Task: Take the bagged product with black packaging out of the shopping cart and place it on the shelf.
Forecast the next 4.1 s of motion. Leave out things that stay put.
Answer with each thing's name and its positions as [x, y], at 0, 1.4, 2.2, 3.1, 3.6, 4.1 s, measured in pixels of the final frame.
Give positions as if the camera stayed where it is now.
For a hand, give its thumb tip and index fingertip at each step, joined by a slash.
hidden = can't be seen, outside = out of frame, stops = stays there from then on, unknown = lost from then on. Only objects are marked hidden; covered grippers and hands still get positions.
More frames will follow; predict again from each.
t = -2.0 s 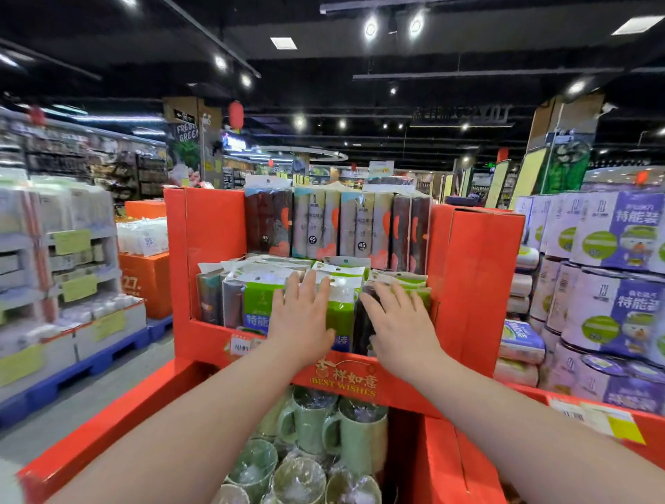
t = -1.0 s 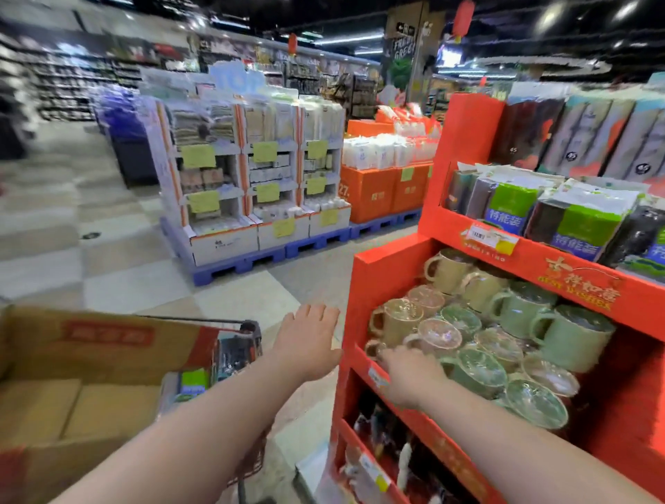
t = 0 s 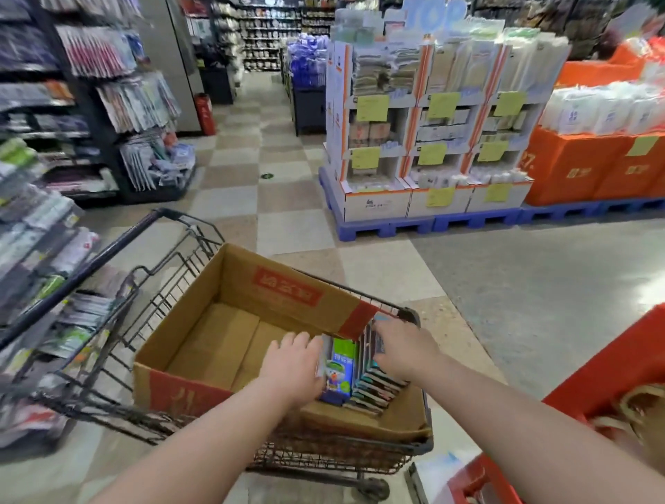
green and blue garbage bag pack: [339, 366] [338, 354] [327, 366] [353, 361] [491, 455] outside
green and blue garbage bag pack: [323, 358] [316, 355] [309, 361] [327, 344] [440, 404] outside
left hand: [326, 370]/[321, 329] [315, 354]/[312, 350] [328, 350]/[318, 363] [348, 331]/[347, 348] [480, 395]/[481, 411] outside
right hand: [376, 350]/[375, 333] [333, 372]/[346, 364] [325, 362]/[340, 366] [363, 350]/[363, 360] [525, 431]/[510, 441] outside

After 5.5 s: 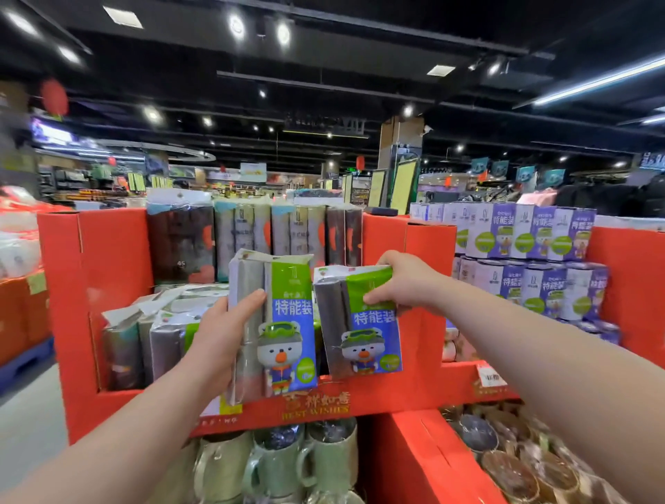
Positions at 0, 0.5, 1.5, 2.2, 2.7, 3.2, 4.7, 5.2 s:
green and blue garbage bag pack: [359, 320] [342, 303] [344, 321] [355, 340] [363, 341] stops
green and blue garbage bag pack: [272, 327] [264, 316] [271, 313] [258, 318] [311, 305] [289, 311] [285, 347] [285, 347]
left hand: [262, 293]/[265, 294] [248, 285]/[250, 286] [256, 288]/[264, 290] [242, 285]/[256, 291] [288, 285]/[280, 293] [243, 323]/[256, 306] [251, 352]/[246, 297] outside/[198, 480]
right hand: [360, 301]/[372, 272] [344, 276]/[354, 253] [335, 329]/[314, 254] [326, 319]/[334, 290] [324, 302]/[323, 285] [295, 309]/[308, 279] [289, 338]/[294, 290] [257, 495]/[238, 456]

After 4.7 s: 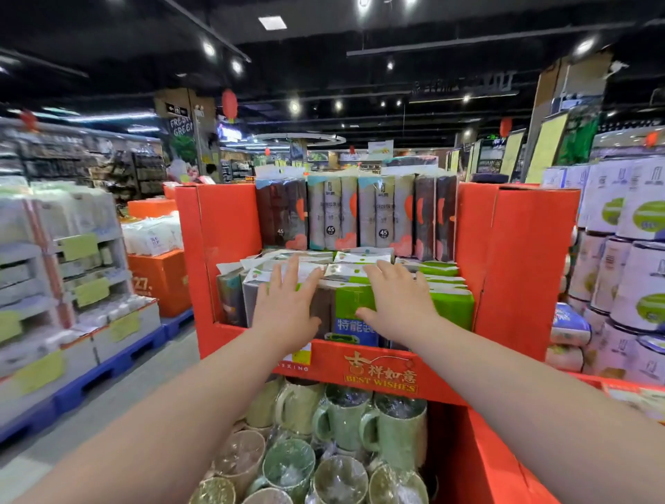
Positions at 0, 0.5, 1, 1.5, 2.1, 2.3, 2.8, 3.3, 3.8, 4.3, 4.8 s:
left hand: [319, 314]/[319, 263] [271, 440]/[262, 407] outside unknown
right hand: [353, 306]/[364, 261] [300, 434]/[293, 398] outside unknown

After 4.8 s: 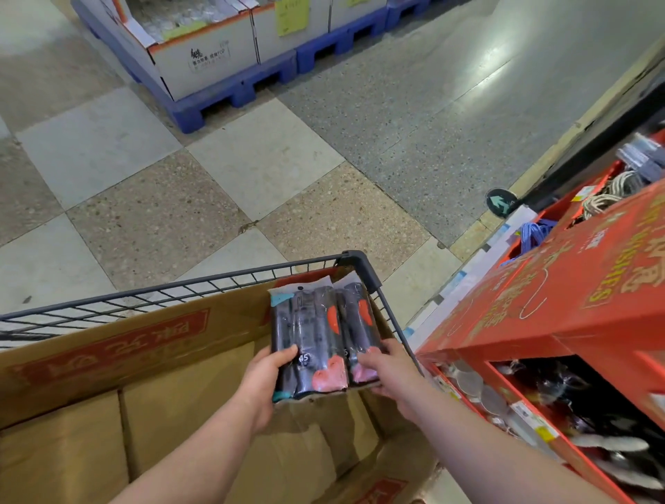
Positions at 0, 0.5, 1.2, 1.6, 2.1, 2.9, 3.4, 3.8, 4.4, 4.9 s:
black garbage bag pack: [308, 341] [471, 376] hidden hidden hidden hidden hidden hidden hidden hidden
black garbage bag pack: [359, 330] [581, 400] hidden hidden hidden hidden hidden hidden hidden hidden
left hand: [299, 350]/[298, 346] [474, 398]/[452, 375] unknown
right hand: [358, 356]/[370, 344] [568, 445]/[562, 422] unknown

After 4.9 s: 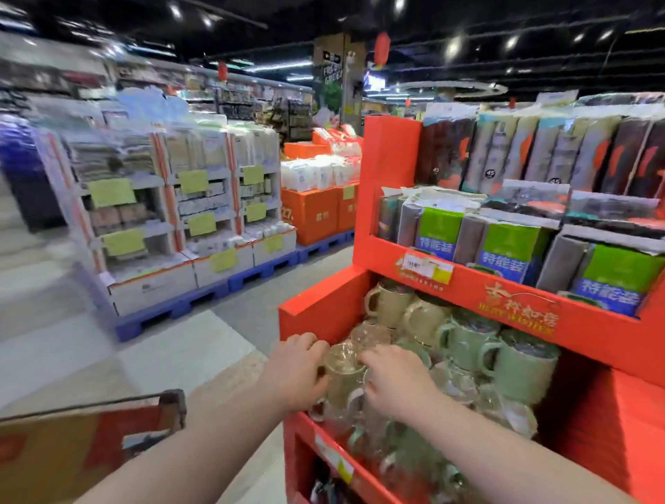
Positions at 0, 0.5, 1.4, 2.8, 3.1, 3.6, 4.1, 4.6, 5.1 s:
black garbage bag pack: hidden hidden [93, 454] [104, 485] [86, 498] [82, 496] [50, 473] [87, 402] [249, 320]
black garbage bag pack: hidden hidden hidden [148, 472] [142, 484] [135, 477] [123, 449] [175, 386] [351, 317]
left hand: [334, 370]/[328, 349] [115, 459]/[123, 413] outside/[55, 489] outside outside outside outside/[26, 501] [80, 427]/[92, 404] [244, 367]/[255, 327]
right hand: [364, 374]/[360, 354] outside [107, 414]/[112, 407] [144, 498]/[152, 478] outside outside [121, 474]/[135, 466] [170, 422]/[177, 414] [349, 368]/[359, 360]

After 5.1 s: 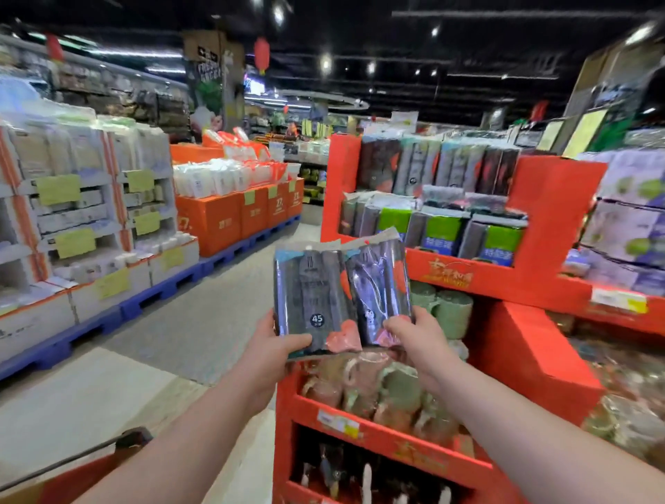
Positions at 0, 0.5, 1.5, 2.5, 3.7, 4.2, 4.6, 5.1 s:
black garbage bag pack: [316, 301] [416, 220] [406, 190] [411, 187] [403, 195] hidden hidden hidden
black garbage bag pack: [378, 289] [461, 218] [490, 194] [489, 191] hidden hidden hidden hidden
left hand: [310, 343]/[305, 311] [402, 248]/[388, 224] [391, 189]/[387, 191] [409, 204]/[403, 190] [273, 358]/[258, 341] outside outside outside
right hand: [386, 325]/[389, 318] [464, 243]/[465, 239] [508, 191]/[506, 193] [484, 201]/[488, 187] [305, 370]/[296, 357] [120, 421]/[113, 398] [77, 492]/[71, 473] outside

